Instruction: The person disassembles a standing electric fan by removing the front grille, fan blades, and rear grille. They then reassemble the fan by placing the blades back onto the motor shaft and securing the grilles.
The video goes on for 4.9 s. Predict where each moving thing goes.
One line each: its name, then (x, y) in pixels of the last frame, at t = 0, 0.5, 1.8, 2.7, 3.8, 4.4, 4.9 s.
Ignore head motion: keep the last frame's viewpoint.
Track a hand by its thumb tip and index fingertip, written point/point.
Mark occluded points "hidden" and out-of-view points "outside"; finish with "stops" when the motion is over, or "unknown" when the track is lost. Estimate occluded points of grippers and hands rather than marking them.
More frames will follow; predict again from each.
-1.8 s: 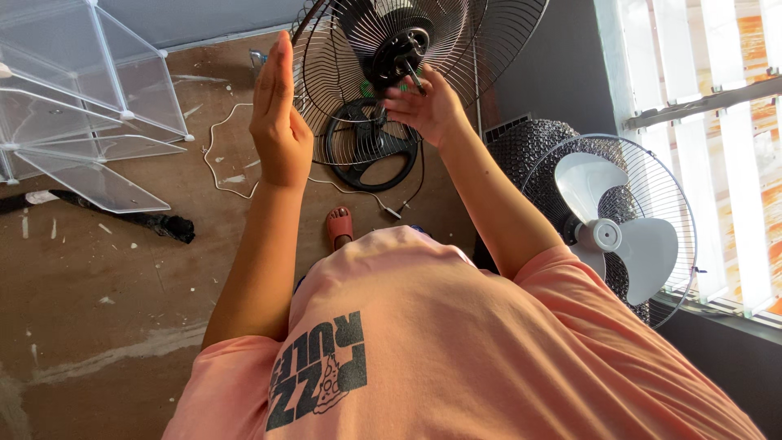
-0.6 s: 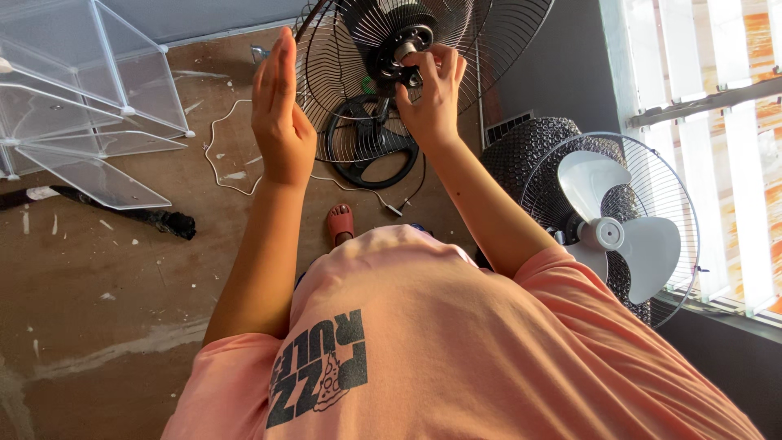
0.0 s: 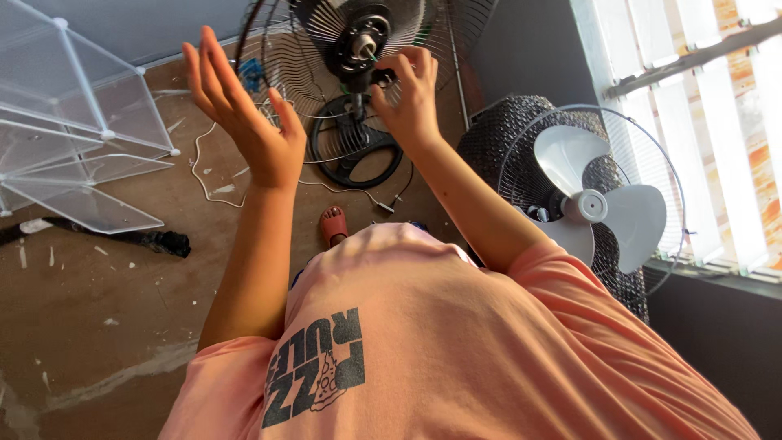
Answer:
black wire rear fan grille: (364, 46) (364, 46) (364, 46) (364, 46) (364, 46) (369, 68) (372, 70)
black plastic grille lock nut: (384, 79) (396, 91) (515, 196) hidden hidden hidden hidden
left hand: (270, 87)/(211, 49) (299, 110)/(260, 83) (536, 214)/(562, 196) (469, 165)/(489, 137) (276, 152)/(223, 127) (257, 160)/(235, 119) (252, 161)/(234, 118)
right hand: (377, 91)/(382, 68) (395, 104)/(400, 82) (552, 212)/(571, 177) (519, 135)/(528, 114) (498, 14)/outside (492, 20)/outside (501, 20)/outside

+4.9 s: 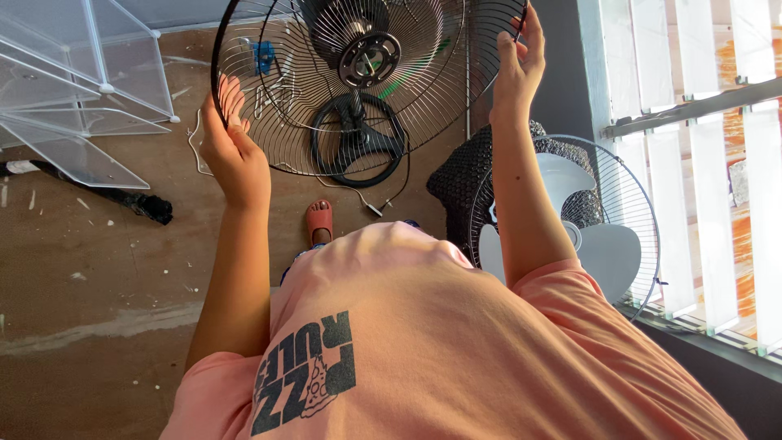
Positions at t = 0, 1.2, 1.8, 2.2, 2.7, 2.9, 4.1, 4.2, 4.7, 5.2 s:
black wire rear fan grille: (369, 61) (521, 105) (592, 242) (570, 267) (550, 269) (546, 269) (561, 266) stops
left hand: (232, 126)/(220, 79) (390, 40)/outside (558, 143)/(581, 123) (564, 178)/(582, 164) (548, 185)/(564, 173) (549, 188)/(561, 173) (508, 157)/(548, 134) (475, 142)/(509, 116) (265, 114)/(261, 73) (190, 156)/(94, 109)
right hand: (504, 38)/(529, 8) (663, 150)/(709, 133) (713, 333)/(751, 339) (673, 357)/(700, 364) (649, 355)/(673, 364) (641, 353)/(672, 365) (620, 236)/(663, 222) (599, 211)/(642, 192) (461, 121)/(488, 78) (341, 133)/(364, 59)

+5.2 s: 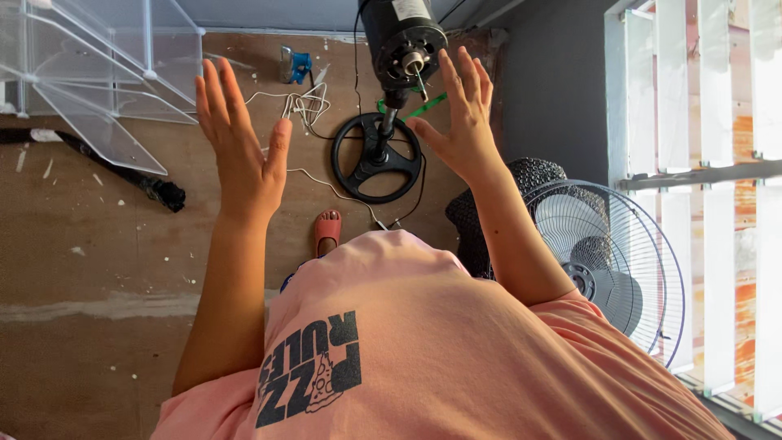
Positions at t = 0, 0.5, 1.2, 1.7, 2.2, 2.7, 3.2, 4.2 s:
black wire rear fan grille: (579, 279) (579, 279) (579, 279) (579, 279) (579, 279) (579, 279) (582, 304) (607, 240)
left hand: (288, 118)/(224, 68) (324, 136)/(248, 73) (449, 146)/(410, 54) (576, 223)/(588, 131) (615, 288)/(642, 220) (573, 247)/(575, 209) (579, 242)/(584, 215) (537, 192)/(551, 164)
right hand: (408, 122)/(443, 57) (407, 130)/(444, 62) (491, 164)/(558, 115) (581, 248)/(664, 234) (652, 352)/(735, 376) (664, 411)/outside (669, 413)/(696, 438) (727, 328)/(752, 336)

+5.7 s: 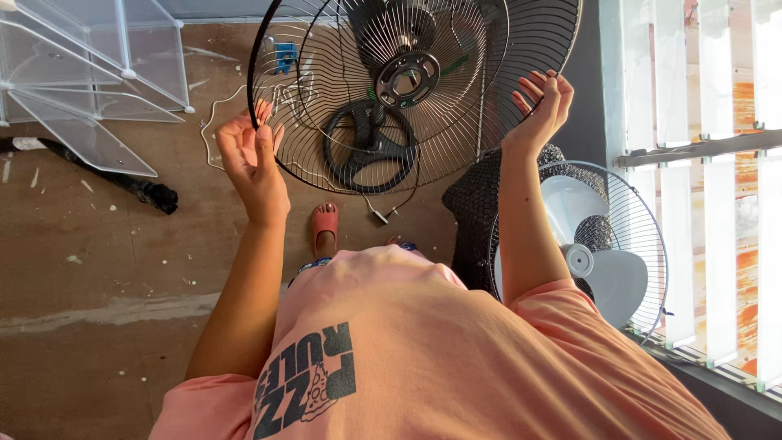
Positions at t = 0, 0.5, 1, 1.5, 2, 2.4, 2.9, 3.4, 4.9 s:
black wire rear fan grille: (408, 77) (402, 76) (396, 69) (392, 66) (391, 66) (400, 84) stops
black plastic grille lock nut: (512, 250) (512, 250) (512, 250) (512, 250) (512, 250) (512, 250) (512, 250) (512, 250) (502, 206)
left hand: (264, 130)/(254, 122) (264, 132)/(252, 123) (257, 127)/(246, 120) (252, 128)/(239, 118) (266, 133)/(241, 114) (328, 133)/(262, 96) (562, 221)/(583, 160) (542, 289)/(573, 271) (531, 254)/(611, 212)
right hand: (555, 80)/(550, 72) (547, 76)/(541, 73) (541, 65)/(535, 64) (537, 64)/(529, 61) (532, 66)/(528, 59) (552, 78)/(581, 52) (653, 269)/(691, 251) (570, 323)/(604, 317) (539, 246)/(565, 227)

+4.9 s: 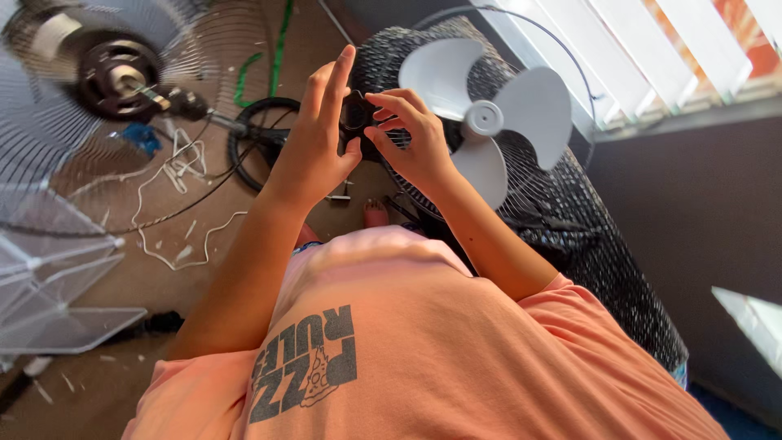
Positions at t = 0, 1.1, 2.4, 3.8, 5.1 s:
black wire rear fan grille: (120, 86) (120, 86) (183, 69) (180, 66) (176, 64)
black plastic grille lock nut: (354, 114) (245, 78) (218, 64) (210, 62) (194, 60)
left hand: (361, 143)/(350, 49) (115, 109)/(76, 51) (184, 111)/(162, 50) (182, 110)/(158, 51) (171, 105)/(135, 52)
right hand: (367, 130)/(368, 94) (208, 101)/(221, 55) (190, 88)/(211, 41) (218, 64)/(214, 43) (200, 85)/(191, 32)

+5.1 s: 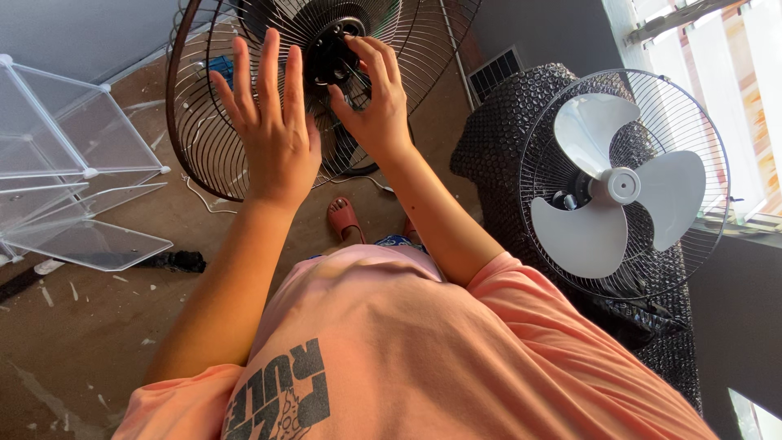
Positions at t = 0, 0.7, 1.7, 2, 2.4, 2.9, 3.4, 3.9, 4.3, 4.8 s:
black wire rear fan grille: (320, 61) (329, 53) (321, 52) (322, 53) (318, 52) (319, 53) (317, 54) (282, 73) stops
black plastic grille lock nut: (335, 59) (333, 54) (342, 49) (342, 52) (339, 55) (339, 56) (334, 64) (315, 96) stops
left hand: (304, 102)/(298, 49) (304, 111)/(295, 50) (313, 114)/(306, 48) (311, 112)/(306, 47) (309, 112)/(305, 47) (315, 115)/(307, 54) (311, 115)/(310, 52) (406, 118)/(423, 66) (535, 172)/(593, 137) (558, 157)/(594, 117)
right hand: (333, 86)/(349, 36) (322, 86)/(354, 40) (340, 86)/(366, 41) (336, 86)/(359, 45) (324, 82)/(342, 33) (326, 58)/(358, 66) (337, 52)/(350, 66) (456, 97)/(468, 85) (615, 225)/(623, 223) (609, 277)/(628, 273)

